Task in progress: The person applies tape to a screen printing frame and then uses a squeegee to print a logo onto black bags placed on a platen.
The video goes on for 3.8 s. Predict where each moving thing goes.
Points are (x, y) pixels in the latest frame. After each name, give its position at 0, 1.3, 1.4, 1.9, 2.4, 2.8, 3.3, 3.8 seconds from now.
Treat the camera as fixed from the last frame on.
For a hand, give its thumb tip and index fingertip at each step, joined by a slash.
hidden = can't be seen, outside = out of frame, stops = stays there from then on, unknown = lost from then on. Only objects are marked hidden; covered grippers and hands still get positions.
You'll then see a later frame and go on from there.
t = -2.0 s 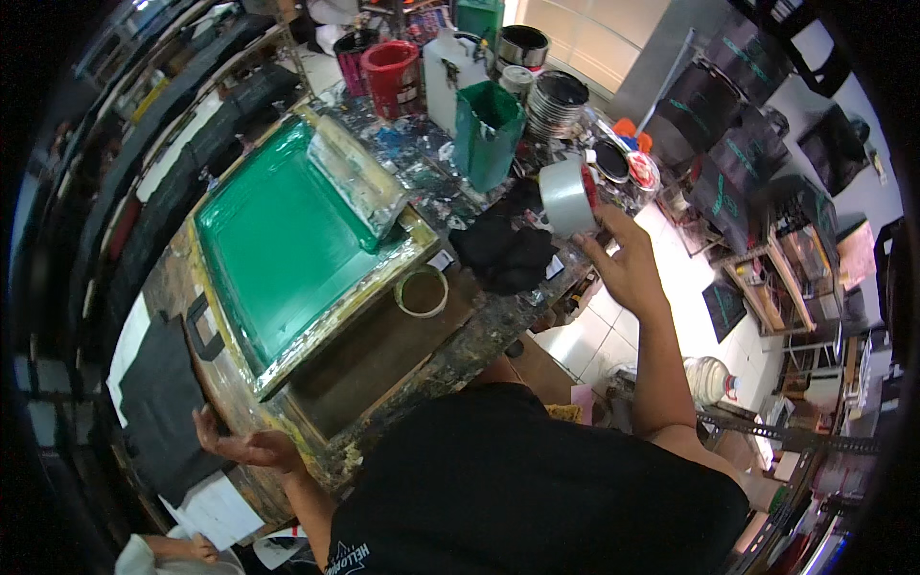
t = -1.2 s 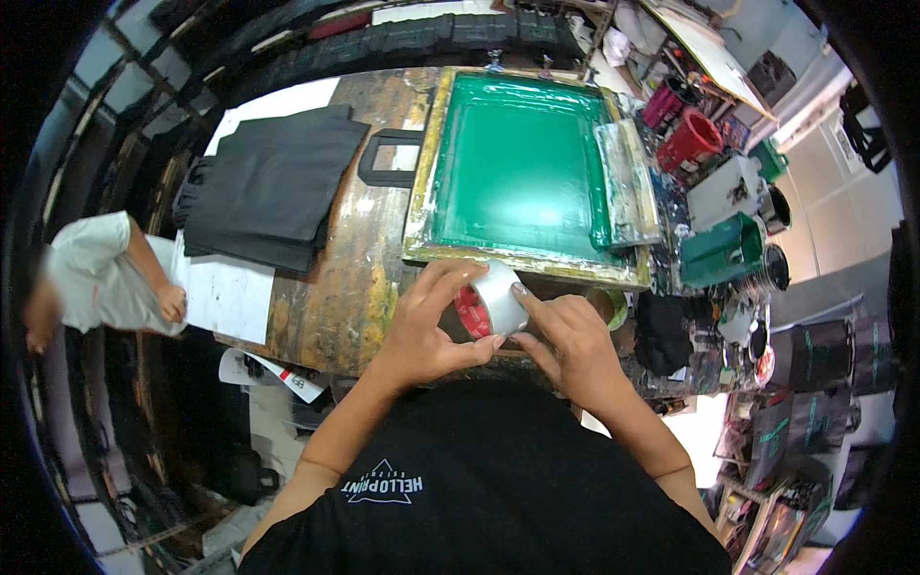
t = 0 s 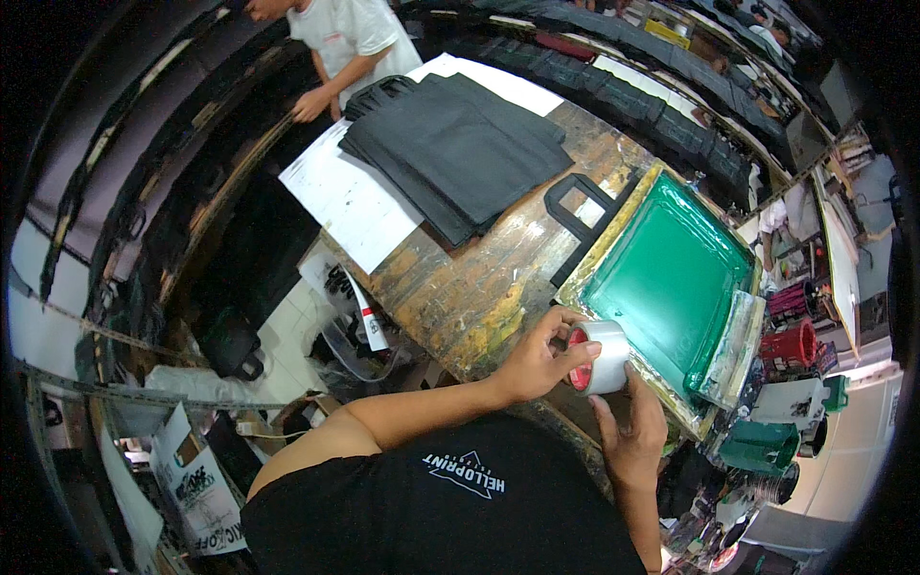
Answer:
clear tape roll with red core: (598, 356) (582, 353) (584, 354) (590, 358) (589, 353) (581, 347) stops
left hand: (593, 349)/(586, 323) (570, 346)/(563, 319) (570, 349)/(565, 319) (573, 343)/(568, 323) (576, 338)/(569, 318) (577, 335)/(565, 319) (574, 336)/(561, 314) (571, 352)/(564, 314)
right hand: (592, 405)/(629, 366) (572, 398)/(617, 358) (572, 399)/(617, 364) (588, 401)/(623, 365) (618, 388)/(624, 375) (614, 365)/(621, 360) (597, 369)/(617, 358) (600, 377)/(612, 369)

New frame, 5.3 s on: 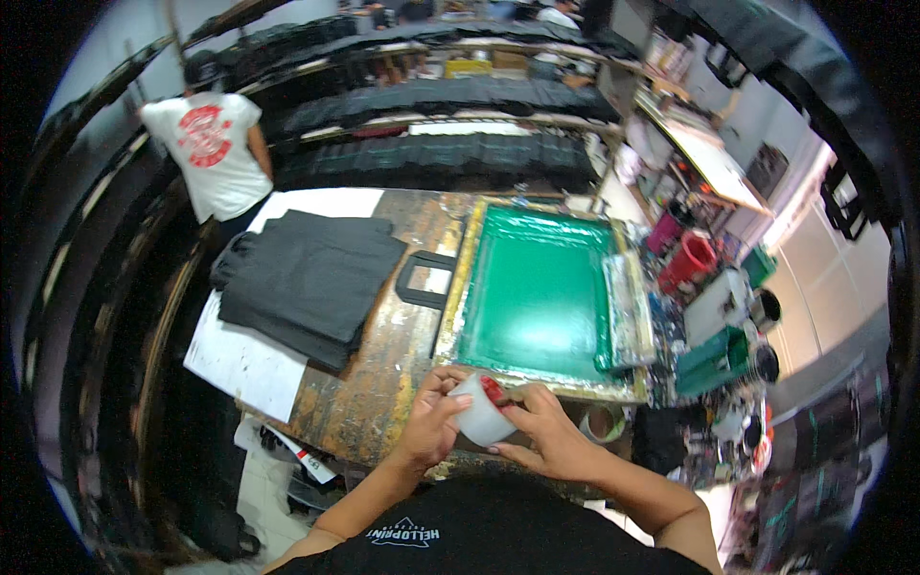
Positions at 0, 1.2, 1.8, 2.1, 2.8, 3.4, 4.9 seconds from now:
clear tape roll with red core: (482, 408) (575, 426) (665, 444) (678, 489) (679, 488) (636, 421) (698, 436)
strip of clear tape: hidden (518, 394) (528, 525) (520, 540) (525, 525) (503, 534) (491, 510)
left hand: (463, 399)/(461, 379) (479, 379)/(467, 383) (412, 511)/(388, 510) outside/(327, 521) (369, 556)/(354, 524) (415, 499)/(410, 483) (378, 506)/(362, 465)
right hand: (495, 453)/(496, 409) (562, 455)/(574, 422) (606, 498)/(639, 491) (630, 539)/(658, 533) (630, 529)/(651, 535) (601, 460)/(632, 460) (574, 496)/(604, 453)

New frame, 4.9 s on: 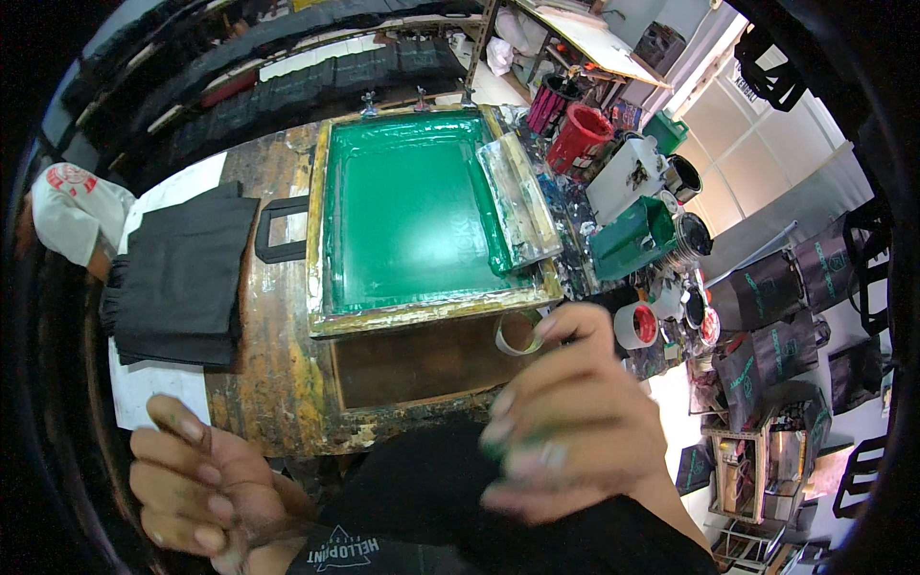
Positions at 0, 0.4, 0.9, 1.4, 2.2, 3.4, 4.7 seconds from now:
strip of clear tape: (367, 553) (396, 362) (383, 385) (426, 376) (563, 371) (543, 367) (529, 365)
wooden squeegee: (519, 200) (519, 200) (519, 200) (519, 200) (530, 206) (425, 235) (427, 294)
left hand: (249, 568)/(216, 522) (297, 368)/(263, 361) (379, 407)/(361, 393) (421, 396)/(407, 379) (572, 204)/(556, 186) (377, 255)/(395, 219) (402, 305)/(417, 291)
right hand: (488, 488)/(502, 452) (508, 330)/(515, 291) (408, 387)/(393, 372) (447, 383)/(446, 372) (586, 382)/(596, 375) (569, 383)/(578, 374) (555, 374)/(570, 367)

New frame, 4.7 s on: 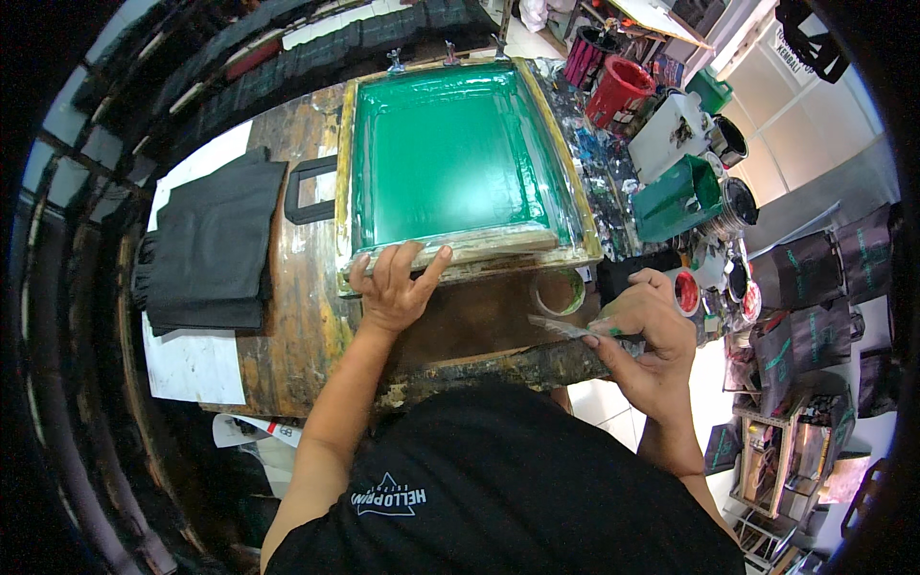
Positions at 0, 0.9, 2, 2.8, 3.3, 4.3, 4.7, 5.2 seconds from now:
strip of clear tape: (561, 328) (457, 139) (358, 15) (347, 16) (347, 12) (358, 23) (359, 20) (349, 27)
wooden squeegee: (457, 250) outside outside stops
screen printing frame with green ink: (457, 165) (448, 33) (459, 2) (464, 0) outside (469, 1) outside outside
left hand: (432, 262)/(446, 248) outside outside stops
right hand: (589, 338)/(605, 332) (497, 155)/(511, 149) (374, 21)/(387, 11) (361, 9)/(378, 1) (356, 5)/outside outside outside/(406, 7) (388, 7)/(365, 21)

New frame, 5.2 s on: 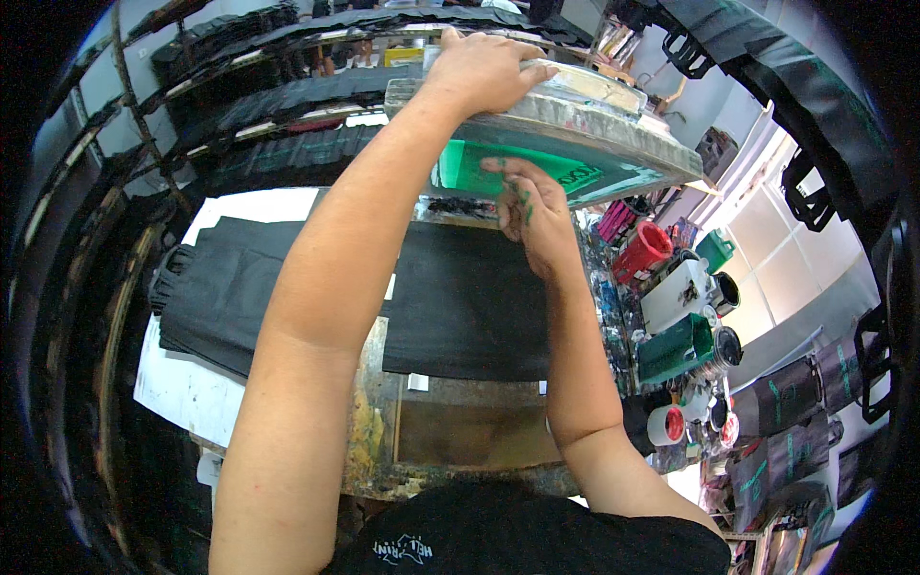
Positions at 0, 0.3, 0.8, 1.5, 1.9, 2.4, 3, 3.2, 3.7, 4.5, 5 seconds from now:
strip of clear tape: (477, 165) (476, 163) (471, 166) (475, 168) (475, 165) (471, 161) (473, 166) (477, 171) (463, 180) stops
right hand: (515, 163)/(489, 164) (501, 144)/(471, 142) (488, 159)/(464, 158) (470, 199)/(501, 172) (455, 190)/(496, 166) (474, 169)/(492, 166) (469, 194)/(474, 186) (468, 204)/(472, 195) (450, 226)/(458, 217) (453, 228)/(482, 205) (457, 226)/(495, 210)

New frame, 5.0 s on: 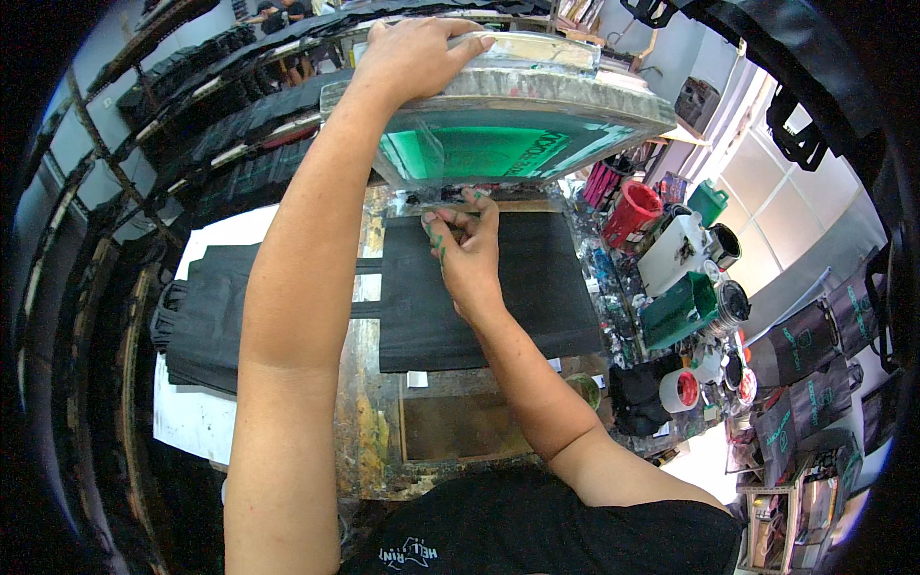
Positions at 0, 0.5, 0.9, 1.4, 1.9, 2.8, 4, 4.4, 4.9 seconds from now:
strip of clear tape: (430, 167) (430, 151) (429, 145) (435, 149) (435, 152) (440, 156) hidden hidden hidden
wooden squeegee: (494, 47) (494, 48) (494, 45) (497, 40) (497, 43) (499, 55) (456, 152) (447, 141) (463, 131)
screen printing frame with green ink: (496, 126) (496, 127) (496, 124) (498, 122) (495, 122) (501, 130) (524, 205) (516, 195) (510, 186)
ink-stained empty tape core: (582, 392) (582, 392) (582, 392) (582, 392) (582, 392) (582, 392) (582, 392) (646, 383) (697, 372)
left hand: (484, 42)/(473, 27) (485, 43)/(472, 28) (484, 42)/(471, 26) (483, 30)/(464, 25) (483, 34)/(465, 27) (490, 50)/(466, 31) (552, 389)/(559, 360) (545, 411)/(558, 389) (680, 397)/(677, 376)
right hand: (425, 219)/(465, 195) (418, 203)/(421, 176) (433, 136)/(414, 126) (482, 132)/(441, 135) (457, 151)/(430, 141) (452, 190)/(441, 183) (457, 148)/(501, 133) (431, 154)/(476, 136) (422, 144)/(466, 125)

